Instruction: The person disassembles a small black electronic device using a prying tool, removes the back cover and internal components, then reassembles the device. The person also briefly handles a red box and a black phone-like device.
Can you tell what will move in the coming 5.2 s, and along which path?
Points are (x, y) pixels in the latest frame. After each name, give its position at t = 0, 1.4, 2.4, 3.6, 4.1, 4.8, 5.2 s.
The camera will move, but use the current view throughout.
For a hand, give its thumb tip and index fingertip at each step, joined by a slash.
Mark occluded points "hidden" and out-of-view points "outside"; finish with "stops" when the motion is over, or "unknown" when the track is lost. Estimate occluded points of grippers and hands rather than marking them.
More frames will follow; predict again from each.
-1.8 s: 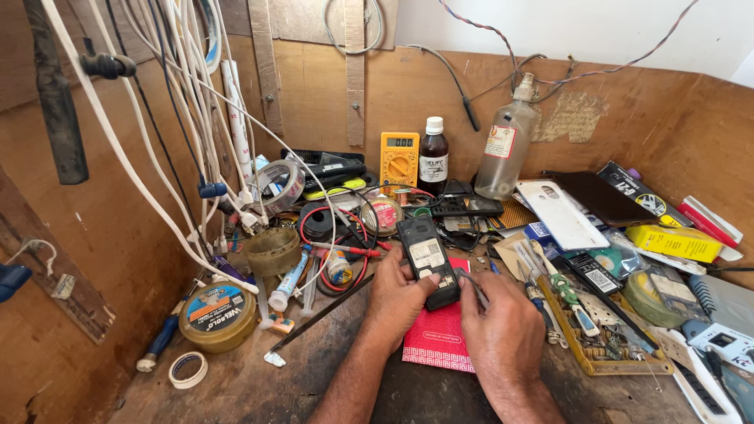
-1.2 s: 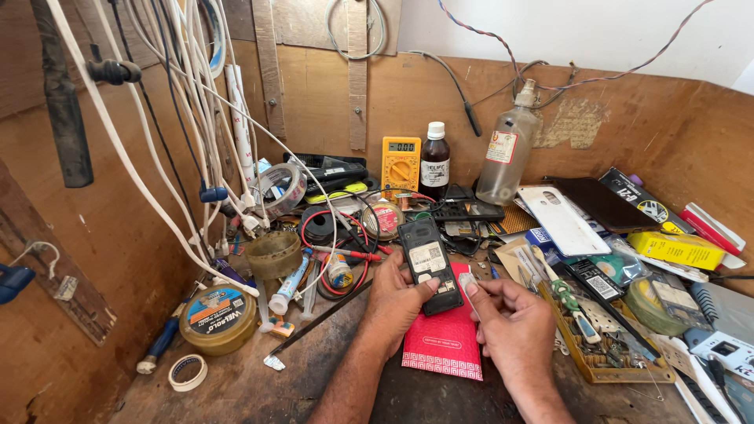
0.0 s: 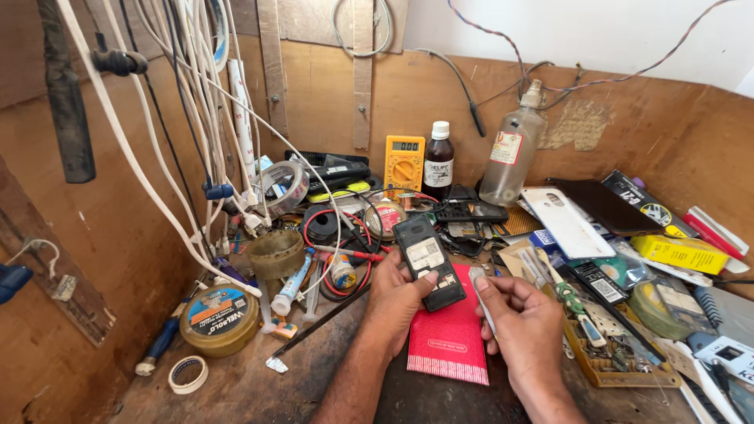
black keypad phone body with circuit board: (429, 261) (433, 263) (453, 264) (447, 287) (445, 287) (455, 292) (457, 294)
slim metal prying tool: (483, 299) (486, 301) (532, 290) (467, 263) (459, 265) (483, 275) (459, 260)
left hand: (436, 276)/(427, 247) (437, 271)/(431, 244) (431, 261)/(424, 244) (436, 276)/(434, 243) (436, 275)/(432, 244) (438, 278)/(436, 247) (440, 280)/(439, 248)
right hand: (481, 283)/(478, 285) (481, 279)/(476, 278) (492, 281)/(494, 294) (453, 262)/(456, 252) (451, 261)/(452, 249) (458, 258)/(462, 257) (456, 255)/(460, 252)

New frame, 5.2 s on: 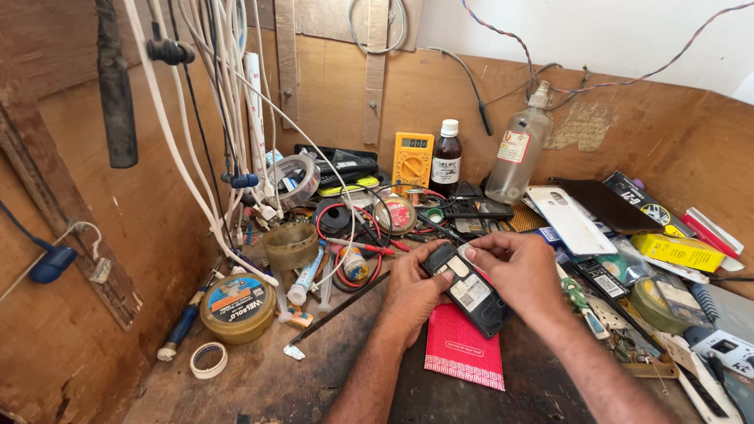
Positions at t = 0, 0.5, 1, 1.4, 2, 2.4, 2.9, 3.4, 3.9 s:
black keypad phone body with circuit board: (468, 289) (468, 289) (463, 290) (461, 291) (463, 288) (462, 288) (459, 284) (455, 281) (452, 272)
slim metal prying tool: (470, 256) (479, 263) (469, 257) (464, 260) (472, 258) (468, 257) (474, 263) (479, 269) (484, 265)
left hand: (451, 275)/(450, 244) (451, 276)/(450, 244) (450, 277)/(449, 247) (449, 279)/(448, 249) (449, 277)/(448, 246) (447, 276)/(446, 245) (456, 263)/(449, 244) (455, 276)/(441, 246) (451, 266)/(438, 234)
right hand: (468, 251)/(471, 247) (464, 250)/(467, 252) (471, 258)/(474, 252) (463, 257)/(468, 256) (472, 261)/(476, 254) (466, 256)/(471, 255) (475, 277)/(474, 272) (479, 272)/(482, 266) (478, 265)/(482, 255)

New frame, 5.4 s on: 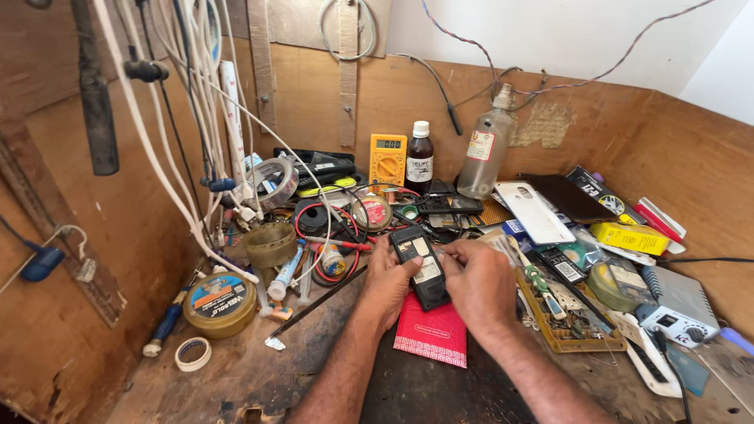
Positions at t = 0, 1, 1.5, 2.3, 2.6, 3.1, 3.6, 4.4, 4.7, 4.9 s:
slim metal prying tool: (449, 256) (445, 259) (446, 260) (454, 255) (443, 245) (437, 236) (460, 264) (465, 285) (474, 278) (474, 273)
left hand: (420, 261)/(398, 230) (418, 264)/(400, 234) (420, 264)/(401, 235) (426, 270)/(410, 230) (426, 270)/(413, 231) (426, 270)/(414, 230) (429, 272)/(419, 233) (416, 257)/(409, 237) (410, 249)/(427, 236) (407, 245)/(425, 229)
right hand: (443, 258)/(443, 253) (441, 257)/(447, 255) (442, 259)/(445, 259) (453, 253)/(455, 251) (442, 245)/(444, 246) (439, 239)/(440, 236) (442, 242)/(441, 244) (436, 312)/(431, 279) (444, 304)/(440, 277) (446, 297)/(439, 271)

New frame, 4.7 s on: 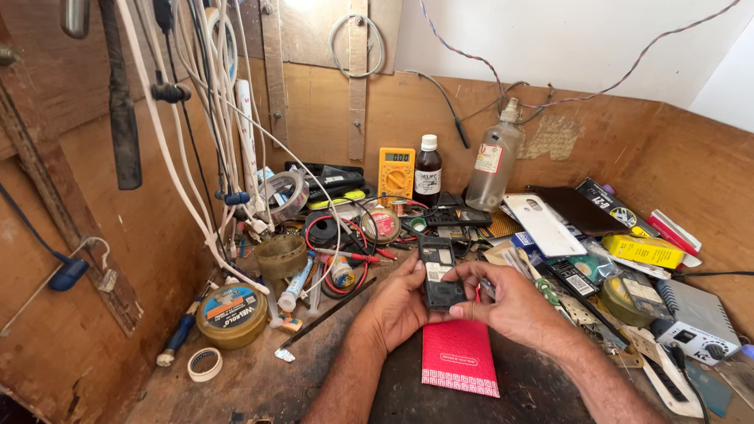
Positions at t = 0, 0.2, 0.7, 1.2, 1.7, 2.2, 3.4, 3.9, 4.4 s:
black keypad phone body with circuit board: (439, 272) (439, 269) (442, 275) (435, 273) (436, 272) (439, 271) (439, 271) (471, 290) (431, 262)
black phone back housing: hidden hidden (450, 264) (445, 273) (442, 272) (492, 256) stops
slim metal prying tool: (485, 290) (485, 285) (502, 253) (494, 271) (489, 293) (531, 277) (498, 299) (554, 257) (522, 258)
left hand: (420, 261)/(436, 247) (417, 257)/(434, 240) (422, 258)/(435, 238) (417, 256)/(433, 237) (420, 258)/(430, 237) (421, 262)/(430, 239) (424, 257)/(439, 244) (457, 309)/(466, 281) (410, 248)/(444, 252)
right hand: (455, 316)/(450, 289) (457, 310)/(449, 282) (463, 269)/(462, 258) (454, 288)/(451, 262) (451, 308)/(450, 274) (494, 281)/(496, 262) (455, 301)/(470, 309) (505, 257)/(508, 255) (507, 253)/(478, 277)

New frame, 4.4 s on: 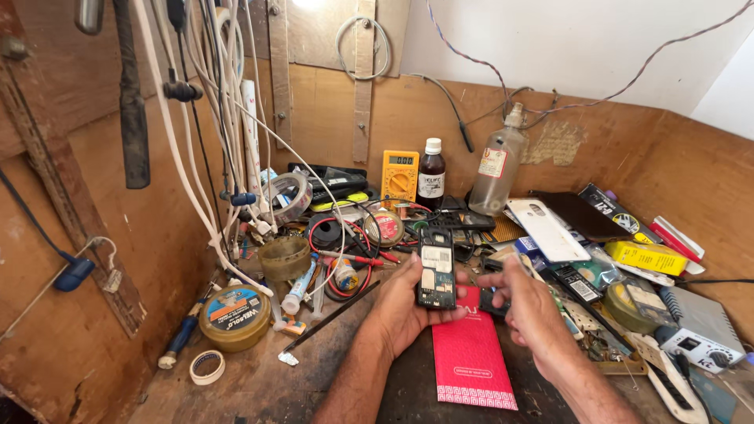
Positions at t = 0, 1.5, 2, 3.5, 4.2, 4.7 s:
black keypad phone body with circuit board: (436, 269) (432, 265) (430, 267) (435, 275) (418, 271) (414, 278)
slim metal prying tool: (527, 266) (459, 288) (459, 297) (479, 315) (475, 293) (472, 293)
left hand: (415, 254)/(449, 259) (422, 267)/(429, 250) (419, 267)/(430, 252) (425, 274)/(437, 259) (398, 250)/(428, 264) (397, 250)/(433, 257)
right hand: (512, 260)/(483, 285) (463, 296)/(466, 291) (462, 293)/(463, 296) (467, 290)/(459, 295) (443, 286)/(442, 295) (440, 291)/(451, 280)

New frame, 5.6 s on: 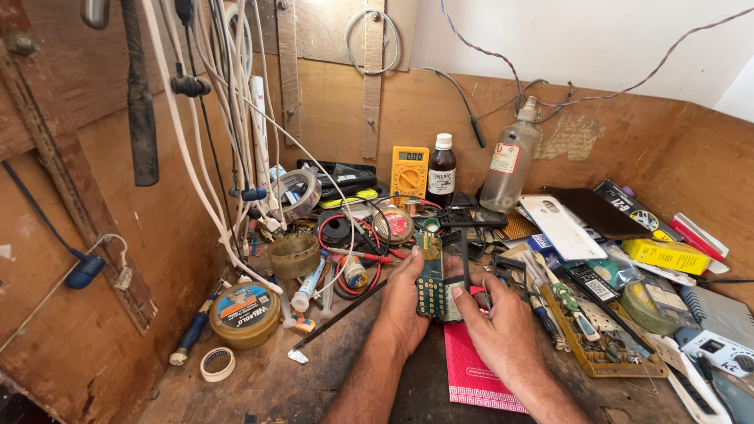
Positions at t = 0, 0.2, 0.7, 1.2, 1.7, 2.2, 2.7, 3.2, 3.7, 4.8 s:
black keypad phone body with circuit board: (429, 276) (429, 275) (430, 275) (410, 257) (437, 267) (437, 268) (436, 266) (448, 274) (448, 280) (451, 282)
black phone front housing with screen window: (455, 274) (455, 274) (459, 281) (453, 290) (460, 312) stops
slim metal prying tool: (488, 294) (487, 294) (493, 293) (503, 294) (503, 297) (507, 299) (508, 300) (510, 300) (511, 302) (505, 250)
left hand: (413, 248)/(443, 249) (414, 249)/(442, 250) (415, 249)/(442, 249) (392, 236)/(411, 229) (416, 239)/(445, 239) (417, 240)/(446, 240) (434, 243)/(444, 234) (456, 270)/(446, 241) (454, 271)/(451, 253) (463, 271)/(457, 242)
right hand: (458, 291)/(465, 285) (459, 291)/(464, 285) (462, 287)/(470, 290) (478, 292)/(482, 294) (482, 289)/(482, 294) (484, 294)/(481, 301) (485, 295)/(483, 301) (485, 295)/(483, 303) (487, 296)/(484, 302) (472, 248)/(479, 261)

